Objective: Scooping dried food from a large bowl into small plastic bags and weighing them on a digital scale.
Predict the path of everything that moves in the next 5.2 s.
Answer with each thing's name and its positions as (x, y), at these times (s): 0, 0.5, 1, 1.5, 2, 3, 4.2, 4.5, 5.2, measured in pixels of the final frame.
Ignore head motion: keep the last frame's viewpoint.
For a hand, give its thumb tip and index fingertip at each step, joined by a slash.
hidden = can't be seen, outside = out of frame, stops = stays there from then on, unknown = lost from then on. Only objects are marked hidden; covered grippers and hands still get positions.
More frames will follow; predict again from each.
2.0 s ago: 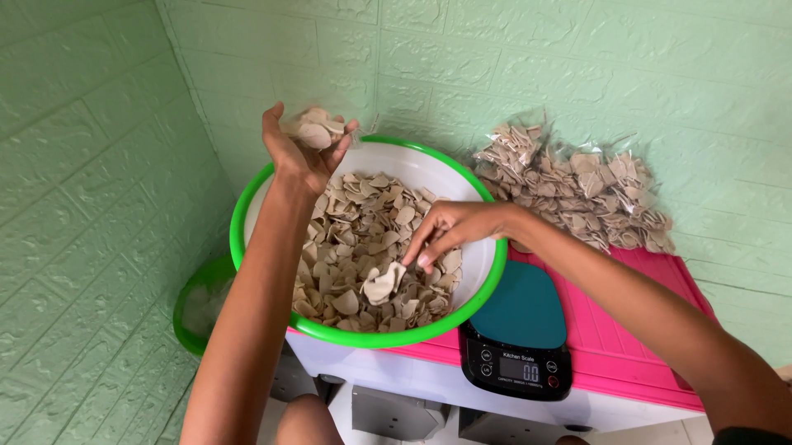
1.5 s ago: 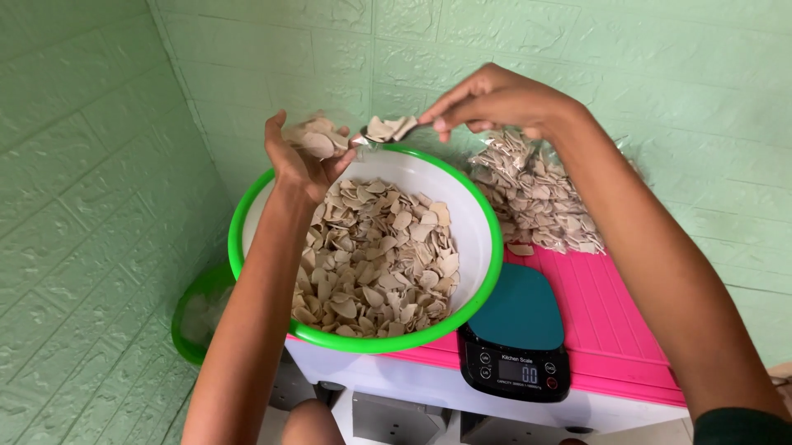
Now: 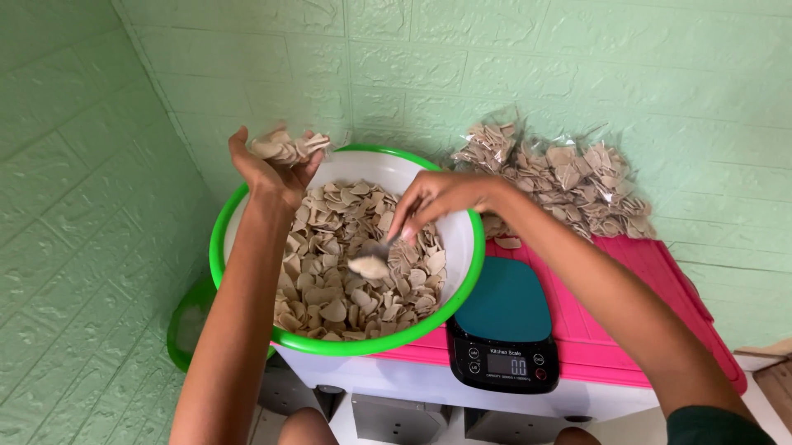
metal spoon: (386, 246) (362, 117) (389, 223) (387, 276) (398, 275) (365, 126) (391, 87) (429, 77) (379, 112)
small clear plastic bag of dried chips: (288, 147) (303, 148) (296, 146) (297, 144) (297, 145) (309, 147) (348, 140) (376, 151) (366, 141)
left hand: (240, 128)/(284, 126) (258, 130)/(306, 130) (244, 134)/(285, 138) (246, 129)/(281, 144) (248, 125)/(284, 135) (265, 125)/(306, 127) (336, 134)/(337, 116) (350, 145)/(344, 122) (369, 164)/(354, 152)
right hand: (407, 237)/(391, 234) (386, 114)/(372, 107) (400, 211)/(393, 213) (395, 274)/(382, 277) (406, 283)/(390, 282) (373, 126)/(366, 129) (389, 114)/(375, 116) (419, 109)/(404, 115) (366, 157)/(372, 138)

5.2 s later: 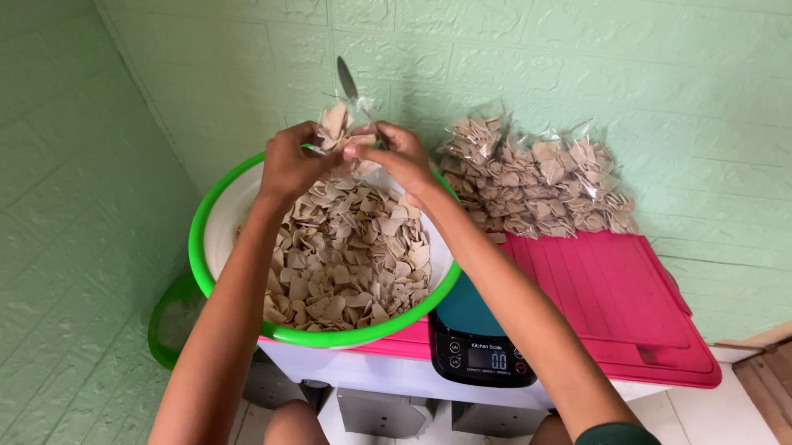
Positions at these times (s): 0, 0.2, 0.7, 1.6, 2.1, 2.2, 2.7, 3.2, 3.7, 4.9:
metal spoon: (358, 104) (354, 108) (359, 108) (375, 92) (384, 82) (388, 85) (531, 111) (502, 241) (552, 213) (393, 225)
small clear plastic bag of dried chips: (346, 133) (344, 143) (344, 157) (361, 168) (359, 163) (355, 159) (489, 174) (490, 287) stops
large white bowl with green rim: (327, 245) (327, 245) (327, 245) (327, 245) (327, 245) (327, 245) (315, 241) (303, 241) (300, 244) (319, 243)
left hand: (350, 157)/(335, 145) (350, 148)/(340, 136) (341, 138)/(330, 147) (360, 153)/(352, 137) (354, 152)/(347, 131) (344, 144)/(340, 128) (307, 128)/(271, 132) (295, 162)/(253, 149) (301, 167)/(253, 146) (283, 156)/(255, 152)
right hand: (344, 149)/(352, 130) (346, 139)/(350, 129) (353, 137)/(352, 130) (365, 128)/(372, 131) (364, 117)/(376, 119) (363, 118)/(373, 115) (516, 156)/(514, 161) (506, 268)/(503, 261) (550, 234)/(551, 219) (410, 206)/(398, 214)

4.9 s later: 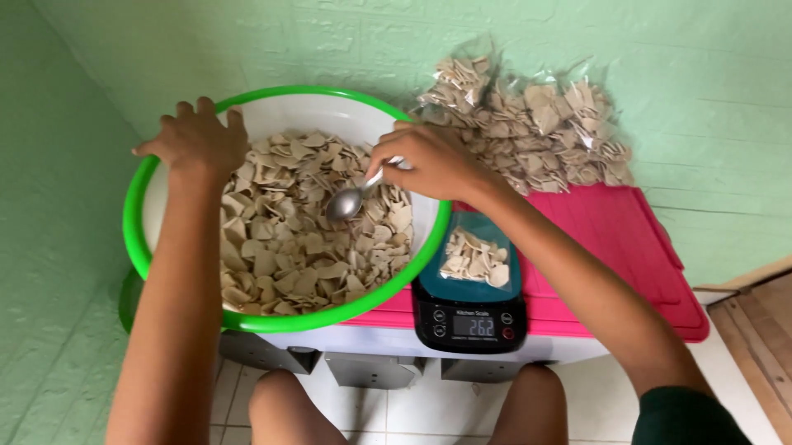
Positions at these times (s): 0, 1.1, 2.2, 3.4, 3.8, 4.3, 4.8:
metal spoon: (365, 188) (258, 237) (511, 192) (508, 149) (480, 138) (491, 196) (495, 210)
large white bowl with green rim: (287, 209) (299, 210) (274, 211) stops
left hand: (236, 109)/(203, 105) (220, 87)/(210, 108) (214, 83)/(202, 111) stops
right hand: (384, 165)/(370, 175) (284, 205)/(263, 224) (539, 172)/(520, 178) (546, 134)/(522, 136) (512, 145)/(493, 134) (496, 218)/(495, 216) (496, 231)/(513, 224)

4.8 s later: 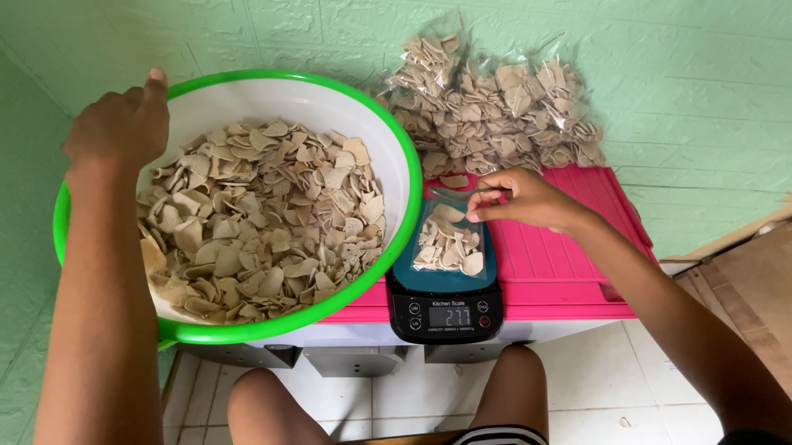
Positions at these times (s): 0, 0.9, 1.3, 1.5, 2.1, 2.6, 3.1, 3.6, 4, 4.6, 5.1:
metal spoon: (468, 197) (568, 169) (536, 184) (549, 172) (461, 174) (229, 212) (239, 197) (243, 207) (260, 204) (256, 186) (409, 197)
small clear plastic bag of dried chips: (449, 241) (462, 232) (451, 246) (447, 252) stops
large white bowl with green rim: (238, 206) (240, 207) (239, 208) (239, 208) (238, 206) (255, 204) (253, 203) (256, 204) (255, 203) (258, 203) (247, 204)
left hand: (151, 71)/(146, 99) (152, 70)/(147, 100) (152, 71)/(145, 99) (153, 71)/(146, 99) (142, 65)/(147, 100) (58, 41)/(146, 88) (85, 49)/(150, 92) (94, 50)/(159, 103) (97, 48)/(157, 137) (103, 50)/(157, 133) (138, 100)/(112, 55)
right hand: (470, 219)/(487, 210) (508, 200)/(540, 204) (502, 218)/(519, 219) (521, 204)/(535, 205) (492, 173)/(487, 196) (259, 196)/(247, 203) (259, 170)/(251, 186) (268, 177)/(256, 189) (281, 175)/(281, 188) (283, 167)/(269, 171) (447, 177)/(424, 178)

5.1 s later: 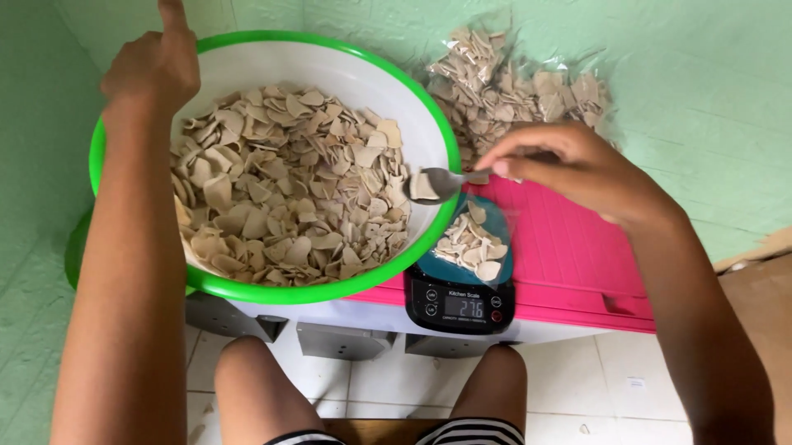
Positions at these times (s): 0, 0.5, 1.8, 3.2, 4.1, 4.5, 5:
metal spoon: (460, 180) (539, 200) (635, 310) (304, 143) (535, 186) (532, 170) (530, 160)
large white bowl with green rim: (275, 167) (276, 168) hidden (293, 169) (268, 173) stops
left hand: (183, 40)/outside outside/(179, 57) unknown
right hand: (504, 166)/(479, 164) (568, 202)/(553, 195) (644, 334)/(632, 334) (341, 132)/(324, 128) (561, 183)/(543, 176) (560, 163)/(543, 156) (563, 170)/(538, 155)

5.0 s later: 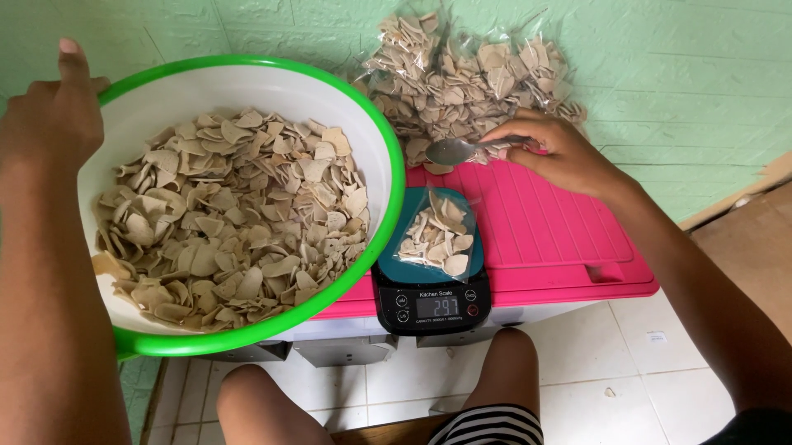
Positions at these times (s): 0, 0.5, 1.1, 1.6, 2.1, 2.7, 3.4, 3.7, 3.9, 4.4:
metal spoon: (475, 147) (470, 147) (467, 147) (468, 143) (476, 187) (571, 135) outside (461, 15) (468, 20) (242, 0)
small clear plastic bag of dried chips: (438, 234) (438, 234) (438, 234) (438, 234) (439, 232) (546, 95) (492, 47) (473, 51) (466, 39) (466, 39)
left hand: (66, 46)/(109, 87) (67, 43)/(109, 88) (67, 44)/(108, 87) (69, 46)/(108, 84) (67, 44)/(111, 87) (72, 43)/(103, 95) (66, 43)/(106, 89) (68, 44)/(108, 90) (68, 44)/(106, 90) outside/(40, 78)
right hand: (510, 151)/(483, 141) (505, 152)/(478, 141) (500, 152)/(476, 142) (497, 150)/(475, 139) (450, 200)/(448, 190) (595, 94)/(581, 78) outside (486, 24)/outside (484, 19)/outside outside/(241, 11)

